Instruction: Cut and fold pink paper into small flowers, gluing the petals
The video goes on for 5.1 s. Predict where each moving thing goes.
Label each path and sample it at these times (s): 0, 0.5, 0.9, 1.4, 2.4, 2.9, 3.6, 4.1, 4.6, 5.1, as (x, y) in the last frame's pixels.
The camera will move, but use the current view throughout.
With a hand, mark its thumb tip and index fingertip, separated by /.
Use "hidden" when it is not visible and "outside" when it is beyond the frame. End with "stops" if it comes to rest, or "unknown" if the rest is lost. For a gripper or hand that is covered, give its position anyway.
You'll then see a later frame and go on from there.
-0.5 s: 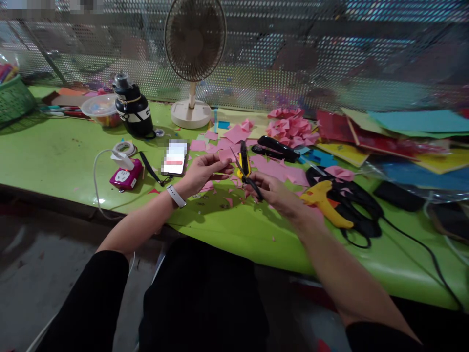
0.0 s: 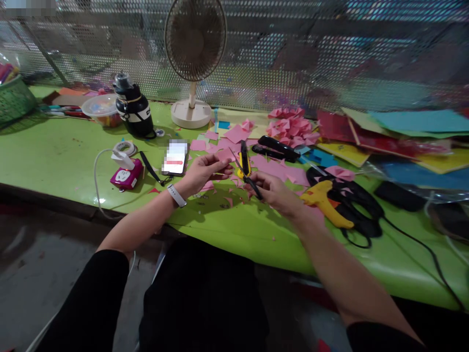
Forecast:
black-handled scissors: (247, 180) (246, 178) (246, 178) (248, 179) (247, 181) (249, 179) (275, 180) (274, 185) (271, 188) (271, 188)
small folded pink paper piece: (228, 162) (227, 161) (229, 162) (231, 164) (230, 168) (229, 168) (225, 158) (224, 157) (229, 172) (227, 173)
left hand: (229, 162)/(225, 164) (227, 159)/(227, 164) (230, 162)/(227, 167) (231, 162)/(230, 169) (232, 164)/(229, 169) (230, 163)/(228, 167) (219, 154)/(222, 151) (217, 156)/(219, 156) (222, 167)/(226, 164) (199, 141)/(201, 136)
right hand: (239, 189)/(247, 187) (241, 189)/(248, 188) (241, 189)/(248, 188) (242, 190)/(250, 188) (243, 191)/(252, 190) (246, 188)/(254, 188) (275, 183)/(285, 188) (275, 182)/(284, 185) (260, 178)/(265, 180) (211, 149)/(212, 145)

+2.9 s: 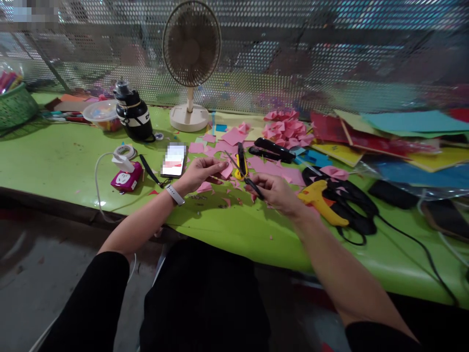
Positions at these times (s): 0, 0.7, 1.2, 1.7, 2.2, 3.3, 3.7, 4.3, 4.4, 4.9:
black-handled scissors: (245, 180) (274, 181) (273, 187) (277, 186) stops
small folded pink paper piece: (226, 169) (222, 160) (222, 160) (226, 173) (225, 175) (225, 175) (225, 175) hidden hidden hidden
small folded pink paper piece: hidden hidden hidden hidden hidden (198, 141) (207, 137) (235, 172) stops
left hand: (227, 164)/(225, 169) (217, 156)/(219, 154) (215, 159)/(216, 158) (220, 169)/(224, 166) (197, 144)/(198, 139) (188, 140)/(189, 137) (206, 147)/(203, 143) (232, 170)/(228, 172) (234, 171)/(232, 173) (236, 171)/(239, 172)
right hand: (242, 189)/(250, 188) (271, 183)/(281, 188) (271, 183)/(281, 185) (257, 179)/(262, 181) (209, 152)/(210, 148) (198, 152)/(199, 146) (211, 145)/(212, 144) (241, 178)/(233, 178) (242, 177)/(237, 178) (243, 171)/(243, 174)

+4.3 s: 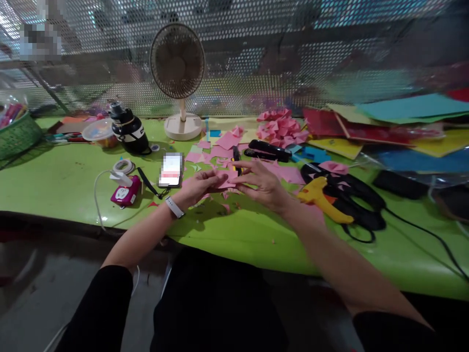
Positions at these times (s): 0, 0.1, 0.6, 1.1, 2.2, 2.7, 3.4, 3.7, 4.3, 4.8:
left hand: (226, 177)/(222, 180) (228, 178)/(226, 180) (229, 179)/(233, 179) (231, 181)/(232, 184) (234, 186)/(231, 191) (230, 179)/(225, 183) (227, 177)/(225, 180) (226, 177)/(217, 182) (231, 183)/(228, 184) (231, 184)/(233, 182)
right hand: (236, 185)/(228, 185) (236, 183)/(232, 185) (236, 178)/(238, 180) (235, 180)/(241, 180) (231, 184)/(239, 192) (229, 193)/(235, 198) (226, 189)/(231, 195) (239, 188)/(237, 180) (233, 188)/(230, 188) (232, 181)/(235, 183)

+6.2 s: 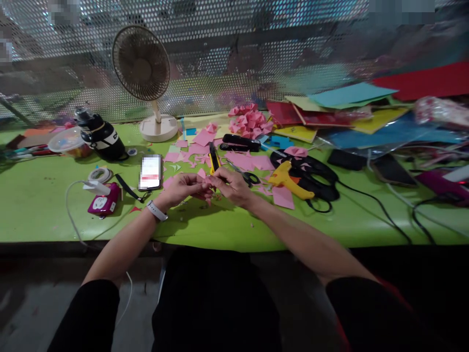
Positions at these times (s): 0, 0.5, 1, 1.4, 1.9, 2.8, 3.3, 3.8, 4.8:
black-handled scissors: (246, 176) (246, 176) (241, 176) (241, 177) (235, 160) (218, 172) (213, 173) (206, 181) (206, 180)
small folded pink paper piece: (208, 180) (207, 180) (200, 173) (199, 172) (202, 172) (208, 182) (198, 173) (193, 169) (193, 168)
left hand: (209, 187)/(207, 189) (210, 186)/(209, 185) (201, 174)/(199, 174) (199, 172)/(200, 174) (203, 175)/(206, 175) (210, 183)/(209, 185) (199, 171)/(199, 174) (193, 167)/(194, 169) (193, 167)/(194, 170)
right hand: (209, 179)/(216, 186) (207, 177)/(215, 186) (248, 182)/(254, 181) (248, 184)/(255, 186) (235, 170)/(242, 160) (211, 180)/(218, 149) (212, 181)/(218, 168) (204, 192)/(209, 181) (204, 191)/(211, 183)

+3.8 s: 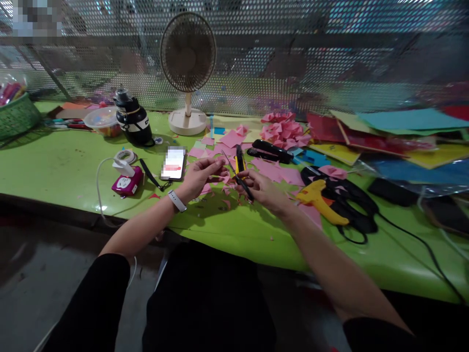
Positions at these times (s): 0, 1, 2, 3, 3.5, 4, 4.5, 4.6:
black-handled scissors: (239, 179) (239, 178) (241, 180) (243, 183) (253, 174) (257, 177) (263, 176) (262, 182)
small folded pink paper piece: (222, 165) (222, 164) (224, 168) (226, 175) (224, 170) (223, 172) (220, 164) (222, 164)
right hand: (231, 191)/(235, 180) (230, 190)/(236, 183) (234, 192)/(239, 183) (235, 191)/(241, 187) (246, 180)/(251, 173) (256, 182)/(259, 177) (260, 181)/(265, 179) (260, 186)/(266, 184)

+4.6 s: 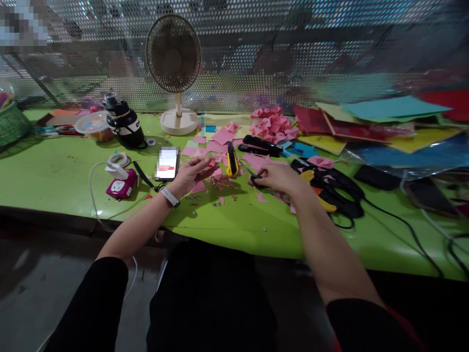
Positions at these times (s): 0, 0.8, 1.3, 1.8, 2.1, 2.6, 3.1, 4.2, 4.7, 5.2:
small folded pink paper piece: (213, 162) (220, 162) (233, 159) (229, 179) (224, 185) (225, 182) stops
left hand: (210, 161)/(210, 161) (218, 166)/(219, 165) (200, 151)/(202, 154) (196, 150)/(196, 148) (198, 155)/(198, 151) (173, 138)/(185, 154) (187, 142)/(195, 161) (191, 145)/(198, 163) (202, 151)/(205, 169) (207, 156)/(209, 173)
right hand: (252, 181)/(258, 179) (216, 171)/(217, 171) (231, 161)/(235, 164) (230, 178)/(232, 179) (226, 185)/(226, 186) (278, 132)/(286, 148) (326, 138)/(328, 139) (271, 173)/(271, 174) (257, 170)/(262, 178) (228, 188)/(231, 188)

